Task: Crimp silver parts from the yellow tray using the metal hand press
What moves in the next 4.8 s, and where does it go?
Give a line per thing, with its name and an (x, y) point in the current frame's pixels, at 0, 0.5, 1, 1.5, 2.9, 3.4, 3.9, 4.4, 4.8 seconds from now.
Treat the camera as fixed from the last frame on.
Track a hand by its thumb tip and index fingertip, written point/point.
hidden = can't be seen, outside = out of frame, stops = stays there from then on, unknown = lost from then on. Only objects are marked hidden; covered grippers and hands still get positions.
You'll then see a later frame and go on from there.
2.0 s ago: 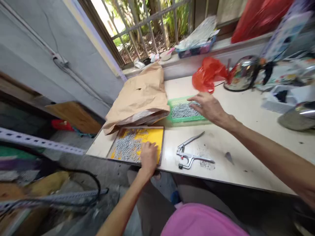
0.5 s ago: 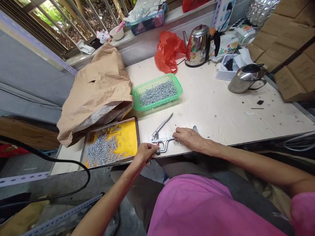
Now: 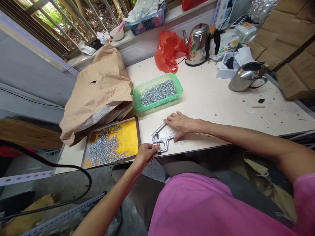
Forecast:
metal hand press: (164, 138) (169, 136) (173, 134) (163, 135) (160, 140) (164, 139) (164, 138) (164, 139) (172, 135)
left hand: (161, 146)/(156, 153) (171, 140)/(169, 125) (175, 136)/(173, 132) (178, 142)/(179, 133) (125, 139)/(127, 139) (159, 144)/(157, 147) (160, 147)/(157, 151) (158, 146)/(155, 152) (174, 139)/(173, 127)
right hand: (173, 141)/(167, 124) (176, 141)/(171, 129) (177, 134)/(178, 132) (176, 125)/(175, 124) (169, 141)/(170, 139) (177, 139)/(179, 140) (176, 143)/(172, 131) (176, 139)/(172, 129) (180, 141)/(174, 127)

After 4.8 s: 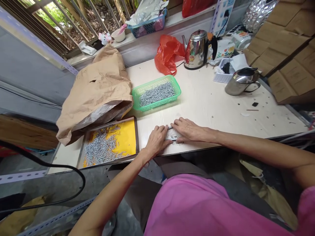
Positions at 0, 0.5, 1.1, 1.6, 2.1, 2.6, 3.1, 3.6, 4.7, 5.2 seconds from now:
metal hand press: (170, 135) (171, 132) (156, 144) (159, 145) (159, 141) (165, 138) (165, 138) (165, 138) (165, 138) (172, 133)
left hand: (172, 140)/(171, 128) (171, 135)/(170, 131) (181, 147)/(179, 140) (122, 148)/(123, 148) (121, 144)/(122, 146) (159, 146)/(156, 147) (163, 147)/(159, 150) (163, 149)/(157, 154) (160, 146)/(158, 148) (173, 137)/(171, 131)
right hand: (177, 141)/(172, 128) (174, 133)/(175, 129) (159, 140)/(159, 140) (147, 119)/(147, 120) (167, 145)/(167, 142) (175, 138)/(177, 140) (176, 137)/(177, 140) (176, 136)/(177, 140) (175, 138)/(175, 129) (177, 134)/(177, 130)

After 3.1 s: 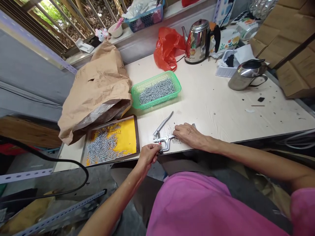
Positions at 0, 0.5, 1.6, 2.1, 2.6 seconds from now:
metal hand press: (165, 137) (165, 137) (165, 136) (172, 132) (161, 133)
left hand: (163, 146)/(159, 149) (163, 148)/(157, 153) (160, 145)/(158, 147) (173, 136)/(171, 129) (175, 137)/(175, 128)
right hand: (176, 135)/(178, 138) (176, 135)/(177, 138) (175, 136)/(175, 127) (177, 132)/(177, 128) (174, 131)/(172, 123)

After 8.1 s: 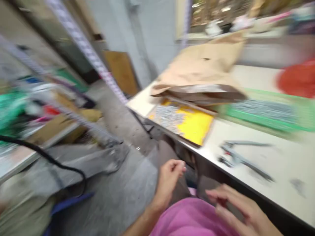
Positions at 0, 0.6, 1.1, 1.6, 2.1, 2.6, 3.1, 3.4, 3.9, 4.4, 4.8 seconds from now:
metal hand press: (237, 156) (252, 150) (249, 150) (252, 152) (250, 153) (250, 154) (247, 153) (260, 155) (266, 155) (247, 144) (241, 143)
small silver part: hidden (249, 145) (242, 147) (241, 152) (242, 155) (241, 157) (241, 155) hidden hidden hidden hidden
left hand: (186, 163)/(185, 166) (254, 145)/(246, 148) (246, 149)/(238, 151) (243, 155)/(237, 157) (243, 158)/(239, 158) (243, 159)/(238, 159) (243, 157)/(236, 160) (264, 161)/(266, 149) (271, 159)/(264, 155) (278, 164)/(287, 160) (288, 180)/(286, 166)
right hand: (215, 210)/(206, 195) (290, 175)/(275, 165) (282, 167)/(269, 165) (288, 168)/(277, 168) (272, 172)/(264, 140) (270, 167)/(269, 147) (270, 168)/(272, 151) (270, 166)/(272, 153) (276, 159)/(278, 162) (286, 144)/(278, 144) (248, 144)/(244, 144)

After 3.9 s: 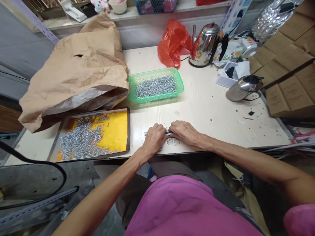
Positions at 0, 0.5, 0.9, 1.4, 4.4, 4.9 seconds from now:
metal hand press: (167, 134) (156, 133) (150, 136) (152, 144) hidden hidden
left hand: (168, 136)/(165, 135) (171, 138)/(175, 131) (179, 146)/(176, 135) (180, 151)/(176, 141) (111, 213)/(118, 207) unknown
right hand: (170, 135)/(173, 135) (170, 119)/(170, 120) (151, 136)/(151, 137) (142, 139)/(144, 141) unknown

